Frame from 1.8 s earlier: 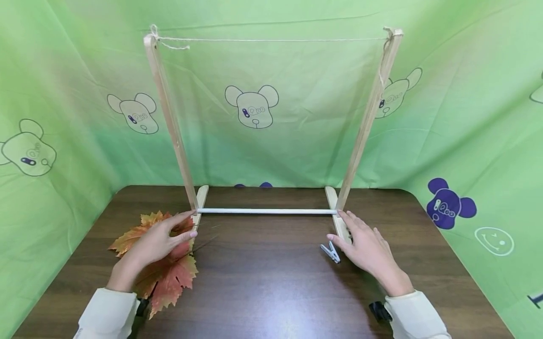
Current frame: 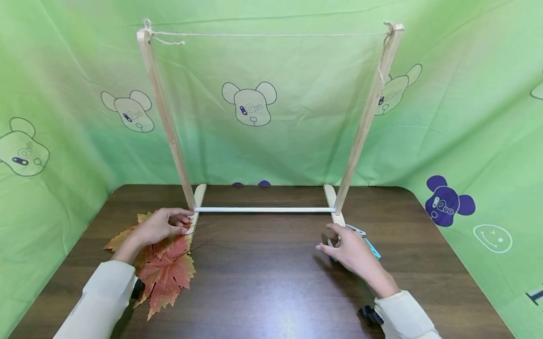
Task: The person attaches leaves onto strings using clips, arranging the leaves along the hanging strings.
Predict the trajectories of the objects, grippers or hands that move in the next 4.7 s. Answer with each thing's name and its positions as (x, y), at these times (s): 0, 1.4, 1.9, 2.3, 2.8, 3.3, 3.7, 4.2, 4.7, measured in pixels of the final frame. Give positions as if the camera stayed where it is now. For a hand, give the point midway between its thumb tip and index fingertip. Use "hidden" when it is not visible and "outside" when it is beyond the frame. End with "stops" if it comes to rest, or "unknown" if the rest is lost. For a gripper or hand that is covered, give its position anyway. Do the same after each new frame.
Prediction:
orange maple leaf: (144, 240) (149, 241) (149, 240) (149, 241) (149, 239) (146, 238) (145, 237) (150, 235) (160, 233)
pale lavender clothespin: (330, 248) (327, 246) (325, 245) (325, 244) (326, 240) (325, 236) (326, 228) (323, 220) (317, 206)
left hand: (205, 222) (203, 224) (203, 226) (202, 225) (200, 221) (199, 216) (203, 211) (208, 204) (221, 198)
right hand: (336, 236) (337, 247) (338, 246) (338, 246) (338, 241) (338, 236) (339, 230) (336, 221) (330, 205)

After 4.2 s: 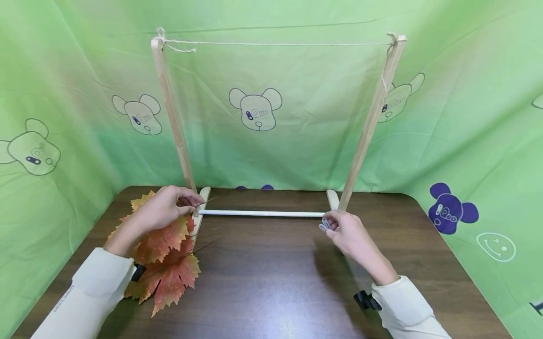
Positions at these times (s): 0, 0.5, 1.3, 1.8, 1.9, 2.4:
orange maple leaf: (159, 234) (171, 230) (198, 220) (213, 203) (217, 198) (222, 175)
pale lavender clothespin: (326, 224) (320, 209) (308, 191) (291, 173) (289, 169) (278, 148)
left hand: (213, 206) (226, 200) (238, 182) (241, 159) (241, 154) (236, 129)
right hand: (339, 225) (333, 210) (320, 189) (304, 172) (302, 168) (290, 147)

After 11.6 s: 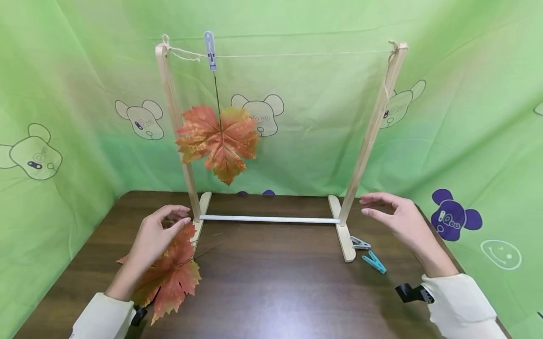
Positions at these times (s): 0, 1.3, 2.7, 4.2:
left hand: (204, 216) (215, 247) (218, 255) (221, 255)
right hand: (376, 204) (373, 227) (368, 238) (364, 242)

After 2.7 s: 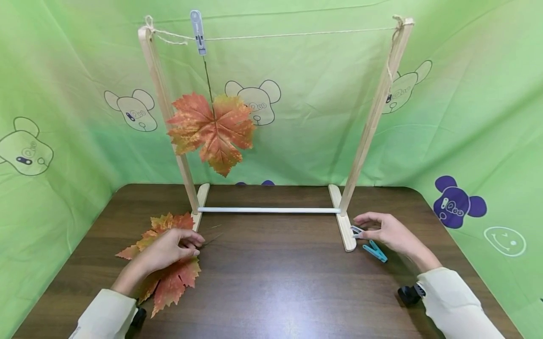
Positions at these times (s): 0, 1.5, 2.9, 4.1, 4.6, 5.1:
pale lavender clothespin: (357, 232) (359, 231) (358, 230) (359, 223) (358, 219) (356, 216)
right hand: (369, 228) (365, 233) (363, 232) (367, 224) (366, 220) (365, 216)

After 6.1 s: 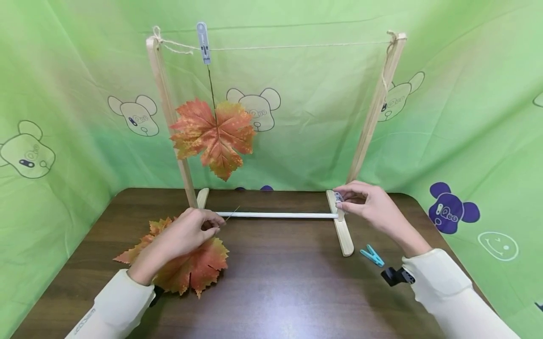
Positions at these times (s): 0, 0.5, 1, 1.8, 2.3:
red-orange maple leaf: (193, 264) (209, 253) (232, 237) (261, 207) (268, 189)
pale lavender clothespin: (339, 199) (334, 187) (331, 173) (316, 145) (309, 131)
left hand: (236, 228) (250, 217) (268, 201) (284, 164) (289, 148)
right hand: (349, 198) (344, 187) (341, 173) (328, 144) (320, 129)

